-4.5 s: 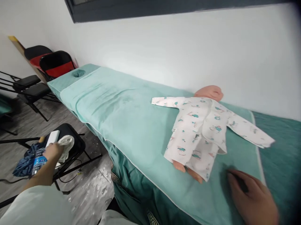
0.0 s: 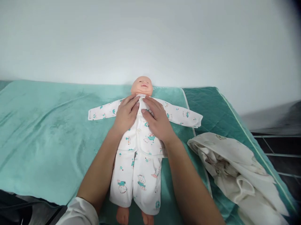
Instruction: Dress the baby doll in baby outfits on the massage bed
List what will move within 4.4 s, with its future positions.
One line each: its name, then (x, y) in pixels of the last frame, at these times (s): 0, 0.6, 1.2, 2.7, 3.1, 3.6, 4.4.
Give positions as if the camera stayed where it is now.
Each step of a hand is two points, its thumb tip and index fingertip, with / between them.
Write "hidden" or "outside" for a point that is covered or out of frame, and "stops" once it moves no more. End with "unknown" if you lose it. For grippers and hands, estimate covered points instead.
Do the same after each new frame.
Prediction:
left hand: (138, 103)/(142, 97) (138, 103)/(144, 99) (138, 104)/(144, 102) (138, 116)/(138, 117) stops
right hand: (143, 110)/(140, 101) (143, 110)/(147, 98) (143, 110)/(141, 98) (143, 113)/(141, 116) stops

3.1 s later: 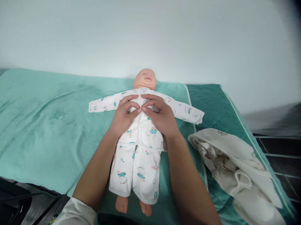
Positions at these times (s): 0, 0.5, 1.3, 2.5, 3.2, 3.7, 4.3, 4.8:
left hand: (141, 109)/(140, 111) (140, 109)/(139, 111) (140, 108)/(139, 111) (143, 125)/(141, 125) (142, 126)/(137, 126) (139, 125)/(138, 126) (139, 124)/(138, 125) (142, 124)/(143, 124)
right hand: (143, 107)/(143, 109) (144, 106)/(144, 108) (145, 107)/(144, 109) (142, 126)/(146, 127) (142, 127)/(142, 128) (143, 125)/(143, 125) (142, 125)/(142, 126) (139, 126)/(145, 125)

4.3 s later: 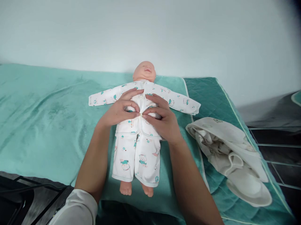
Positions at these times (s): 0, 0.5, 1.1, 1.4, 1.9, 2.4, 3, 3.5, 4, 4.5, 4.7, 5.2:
baby doll: (141, 114) (141, 114) (141, 114) (141, 114) (141, 114) (141, 114) (142, 117) (151, 115) (144, 118) (140, 115) (140, 115) (135, 116)
white printed baby shirt: (142, 106) (143, 106) (168, 106) (183, 109) (170, 114) (172, 102) (119, 113) (122, 111) (118, 118) (187, 108) (166, 111) (165, 117)
left hand: (140, 114)/(139, 116) (143, 114)/(143, 114) (110, 92)/(109, 87) (121, 94)/(125, 85) (109, 95)/(116, 86) (117, 95)/(122, 87) (108, 93)/(113, 87) (107, 96)/(104, 82) (118, 96)/(118, 91) (112, 95)/(113, 89) (116, 95)/(118, 84) (164, 98)/(169, 97)
right hand: (143, 115)/(143, 116) (140, 115)/(146, 115) (180, 101)/(184, 97) (159, 94)/(159, 87) (172, 87)/(168, 85) (121, 93)/(120, 91) (120, 93)/(124, 89) (130, 84)/(135, 82) (131, 86)/(129, 87) (164, 96)/(163, 89) (175, 96)/(171, 89) (173, 95)/(170, 94)

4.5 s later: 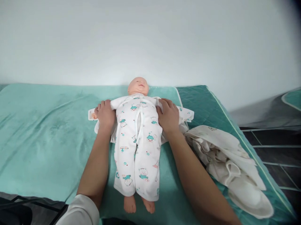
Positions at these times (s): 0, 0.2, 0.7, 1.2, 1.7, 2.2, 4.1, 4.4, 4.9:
baby doll: (138, 127) (138, 127) (134, 126) (129, 125) (129, 126) (127, 126) (134, 125) stops
white printed baby shirt: (182, 117) (163, 121) (162, 126) (160, 121) (161, 122) (162, 123) (175, 130) stops
white printed baby pants: (137, 147) (137, 147) (137, 147) (137, 147) (137, 147) (137, 147) (137, 151) (135, 152) (137, 156)
left hand: (111, 108)/(112, 102) (115, 109)/(116, 99) (159, 110)/(164, 108) (152, 105)/(156, 103) (153, 102)/(157, 101) (153, 101)/(158, 99) (136, 116)/(128, 114) (124, 110)/(122, 113) (119, 128)/(116, 133)
right hand: (159, 108)/(158, 101) (170, 106)/(166, 100) (168, 105)/(165, 105) (172, 105)/(168, 104) (176, 107)/(173, 101) (178, 107)/(177, 98) (139, 120)/(144, 113) (153, 123)/(158, 130) (144, 133)/(155, 131)

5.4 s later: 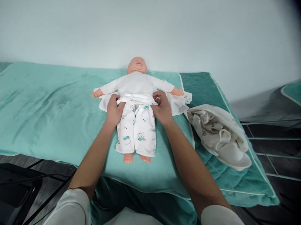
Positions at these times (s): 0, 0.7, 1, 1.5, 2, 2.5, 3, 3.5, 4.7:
white printed baby pants: (136, 127) (136, 127) (136, 128) (134, 130) (136, 134) (135, 134) (133, 138) (135, 182) (94, 149)
left hand: (122, 101)/(121, 100) (124, 106)/(122, 108) (125, 109)/(122, 113) (120, 110)/(120, 113) (126, 125)/(123, 124) (127, 123)/(122, 123) (123, 135)/(122, 133) (123, 169)/(115, 168) (98, 117)/(90, 99)
right hand: (150, 106)/(153, 98) (148, 101)/(155, 103) (150, 102)/(153, 104) (143, 122)/(151, 117) (144, 119)/(151, 118) (143, 123)/(151, 127) (137, 166)/(145, 138) (145, 190)/(153, 170) (77, 98)/(87, 87)

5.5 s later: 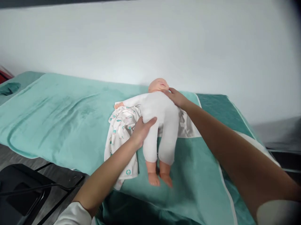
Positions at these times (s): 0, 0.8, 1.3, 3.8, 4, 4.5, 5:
baby doll: (160, 114) (101, 95) stops
white printed baby shirt: (186, 126) (186, 126) (160, 119) (21, 200) (22, 202) (19, 218) (19, 218)
white printed baby pants: (121, 137) (121, 137) (121, 158) (1, 211) outside outside outside
left hand: (157, 116)/(155, 114) (91, 98)/(93, 102) (127, 132)/(125, 130) (29, 204)/(18, 202) (34, 202)/(22, 194) (80, 186)/(72, 176) (166, 171)/(169, 158)
right hand: (161, 89)/(166, 88) (115, 81)/(119, 77) (160, 104)/(156, 103) unknown

